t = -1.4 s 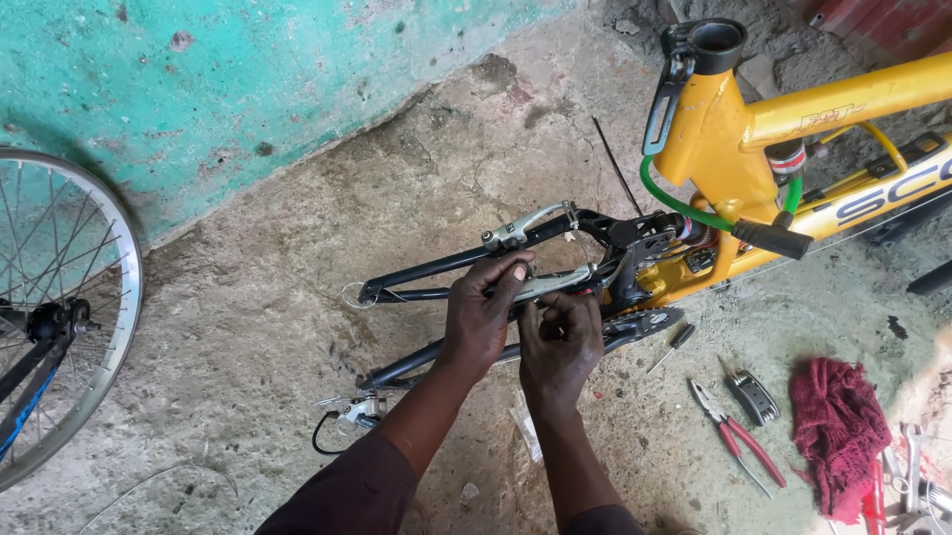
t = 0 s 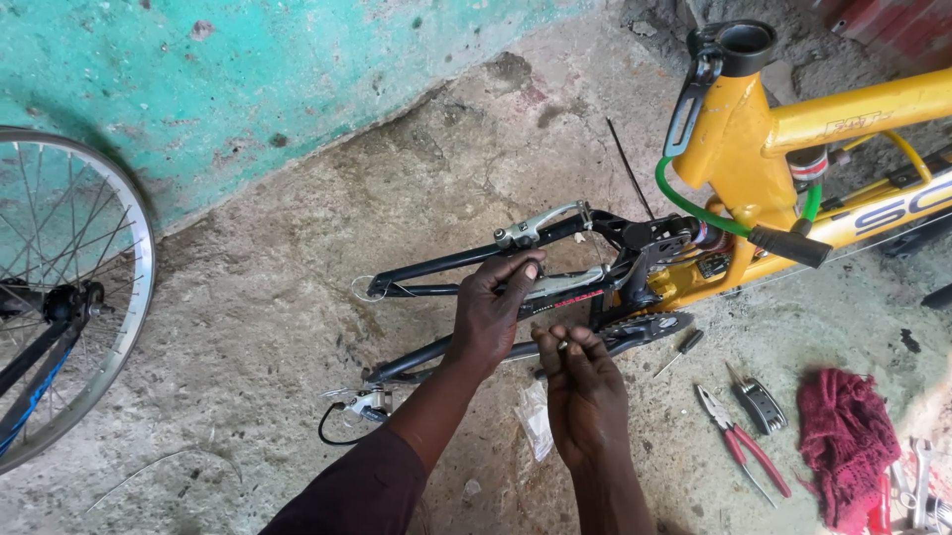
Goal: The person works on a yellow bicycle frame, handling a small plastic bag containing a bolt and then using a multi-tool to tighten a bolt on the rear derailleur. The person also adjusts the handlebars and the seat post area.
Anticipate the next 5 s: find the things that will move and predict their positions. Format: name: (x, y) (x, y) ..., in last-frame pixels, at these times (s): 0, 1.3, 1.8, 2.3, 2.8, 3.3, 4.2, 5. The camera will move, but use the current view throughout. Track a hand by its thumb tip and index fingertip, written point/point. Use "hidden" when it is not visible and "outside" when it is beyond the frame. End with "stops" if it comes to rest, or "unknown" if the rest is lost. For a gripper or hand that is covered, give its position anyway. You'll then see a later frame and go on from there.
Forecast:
small metal bolt: (562, 343) (549, 299) hidden hidden hidden hidden hidden hidden
right hand: (574, 345)/(576, 336) (546, 302)/(564, 294) (540, 299)/(560, 295) (546, 302)/(558, 301) (546, 299)/(551, 304) stops

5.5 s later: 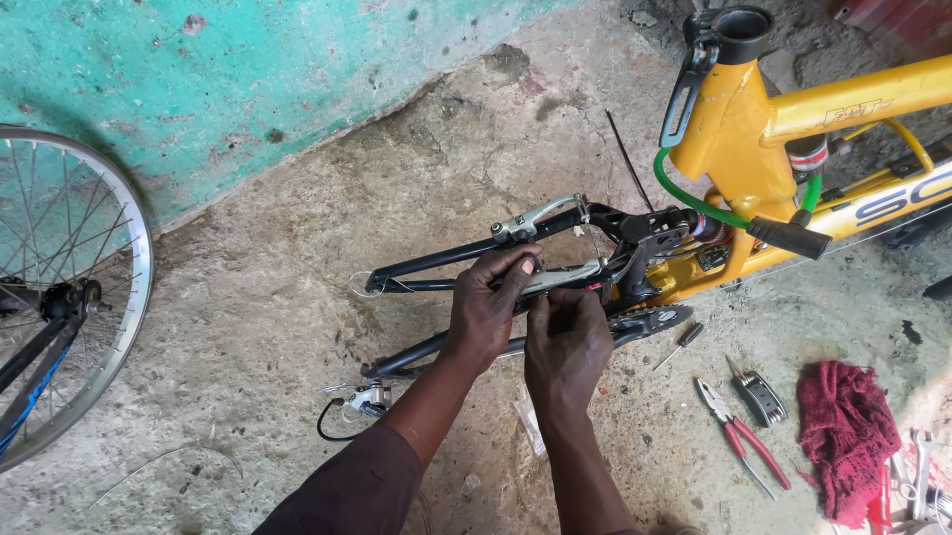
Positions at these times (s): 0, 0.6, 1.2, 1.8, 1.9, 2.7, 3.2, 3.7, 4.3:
left hand: (534, 264)/(544, 247) (534, 263)/(543, 246) (533, 265)/(543, 245) (522, 261)/(538, 243) (528, 259)/(539, 248) (525, 257)/(532, 273) stops

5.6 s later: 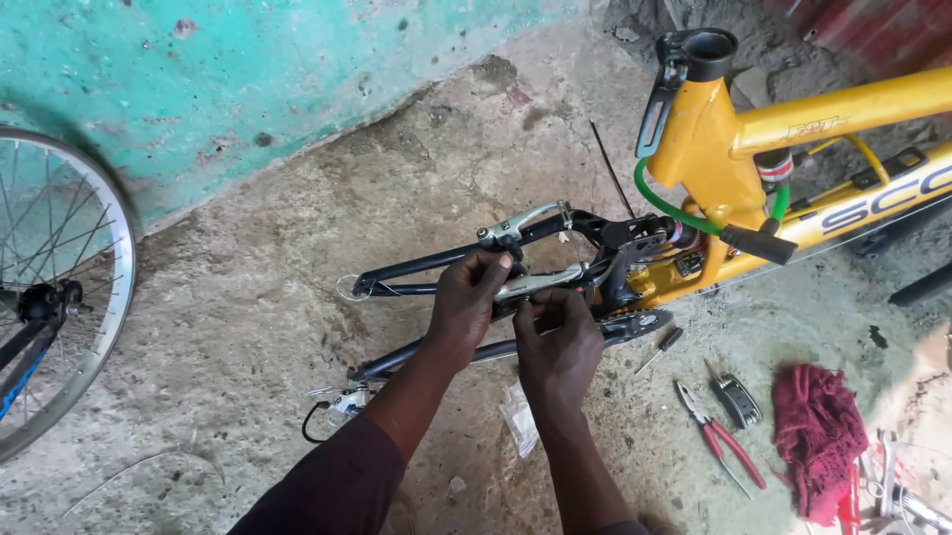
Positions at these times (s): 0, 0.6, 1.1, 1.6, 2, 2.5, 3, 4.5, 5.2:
folding bicycle multi-tool: (738, 400) (738, 400) (738, 400) (738, 400) (738, 400) (738, 400) (738, 400) (736, 401) (552, 403)
left hand: (506, 258)/(511, 271) (506, 258)/(511, 277) (510, 257)/(511, 279) (512, 260)/(513, 279) (507, 254)/(517, 272) (512, 260)/(519, 271) (512, 263)/(519, 271) (596, 383)/(610, 370) (498, 258)/(520, 294)
right hand: (523, 308)/(536, 304) (525, 303)/(536, 305) (523, 302)/(535, 304) (528, 301)/(533, 308) (521, 303)/(541, 302) (527, 304)/(534, 305) (527, 303)/(534, 306) (716, 404)/(738, 404) (576, 361)/(543, 358)

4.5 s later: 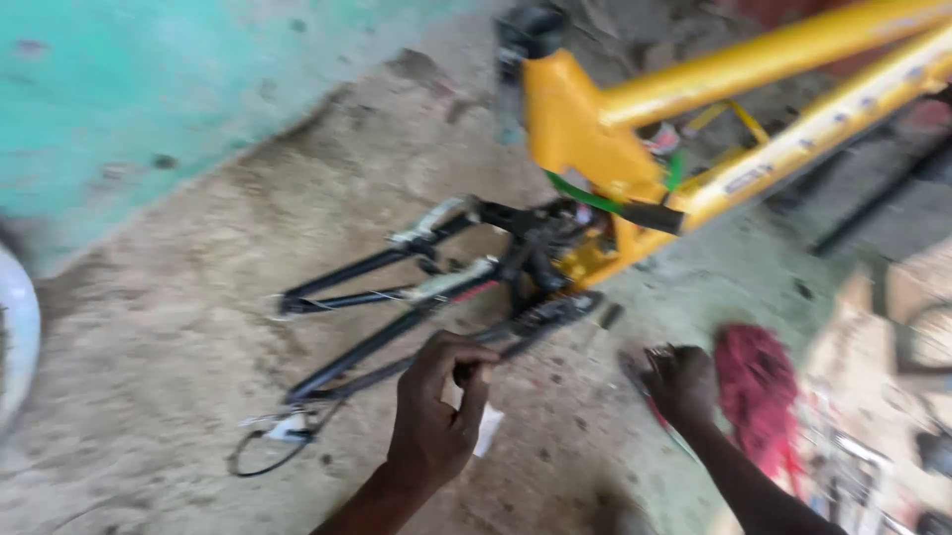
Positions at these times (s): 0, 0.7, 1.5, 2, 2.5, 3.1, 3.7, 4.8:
folding bicycle multi-tool: (663, 364) (430, 409) (431, 426) (433, 430) (426, 417) (440, 425) (436, 457) (412, 375)
left hand: (485, 377)/(495, 362) (393, 262)/(427, 294) (437, 387)/(434, 374) (457, 398)/(446, 391) (453, 394)/(450, 382) (446, 403)/(439, 405) (432, 381)/(425, 393) (410, 259)/(429, 283)
right hand: (650, 369)/(671, 365) (480, 354)/(450, 356) (475, 378)/(470, 374) (470, 387)/(471, 373) (467, 406)/(469, 385) (460, 422)/(465, 407) (459, 421)/(446, 409) (433, 341)/(437, 350)

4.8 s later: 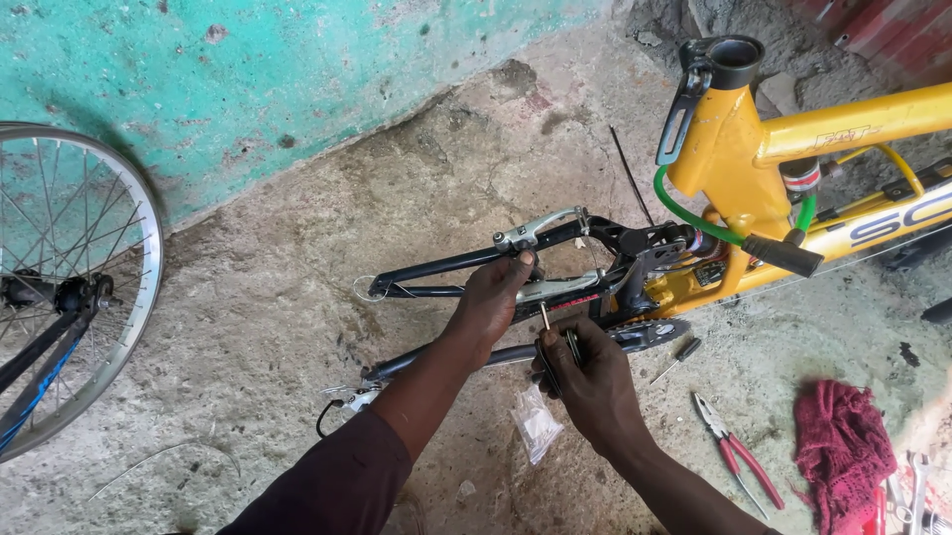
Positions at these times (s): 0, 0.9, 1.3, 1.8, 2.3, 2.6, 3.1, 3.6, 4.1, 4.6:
folding bicycle multi-tool: (555, 361) (551, 372) (553, 374) (553, 383) (560, 370) (552, 375) (547, 373) (546, 376) (562, 373) (558, 366)
left hand: (528, 258)/(537, 284) (508, 261)/(529, 278) (530, 288)/(542, 283) (528, 287)/(544, 281) (523, 290)/(533, 290) (524, 290)/(534, 291) (534, 264)/(548, 287) (538, 269)/(548, 285) (529, 270)/(542, 281) (524, 284)/(526, 294)
right hand: (544, 338)/(543, 348) (569, 321)/(530, 343) (536, 345)/(551, 339) (543, 334)/(521, 339) (543, 349)/(544, 347) (554, 341)/(535, 348) (555, 338)/(533, 350) (552, 327)/(528, 352) (572, 305)/(518, 360) (539, 351)/(547, 367)

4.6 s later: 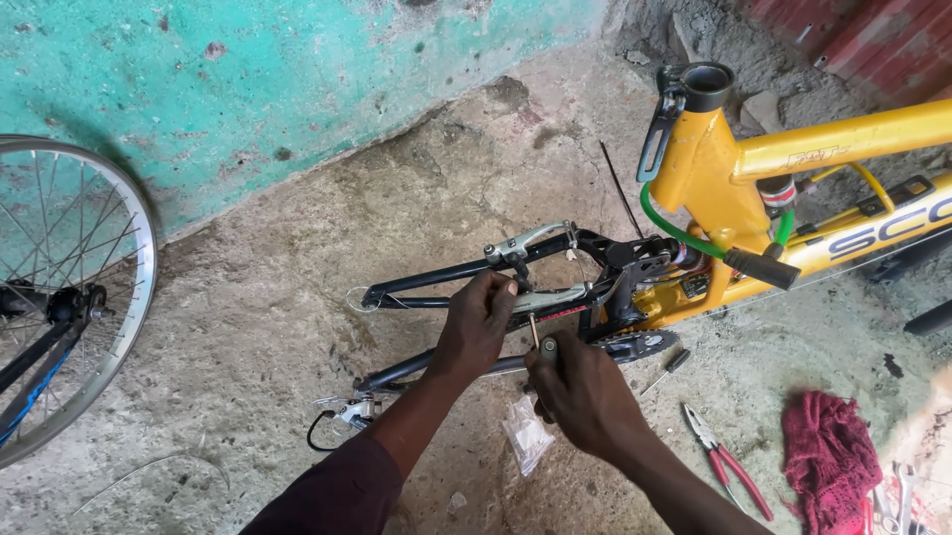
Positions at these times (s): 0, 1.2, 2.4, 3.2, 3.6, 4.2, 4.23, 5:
folding bicycle multi-tool: (547, 372) (537, 378) (538, 385) (557, 442) (562, 484) (605, 491) stops
left hand: (514, 290)/(517, 300) (525, 276)/(534, 296) (529, 283)/(539, 298) (535, 276)/(546, 295) (534, 316)/(521, 317) (572, 303)/(552, 290) (591, 300)/(567, 288) (667, 147)/(640, 151)
right hand: (529, 357)/(537, 373) (546, 341)/(530, 354) (520, 360)/(524, 358) (531, 431)/(532, 429) (559, 458)/(560, 441) (942, 386)/(889, 356) outside/(914, 361) outside

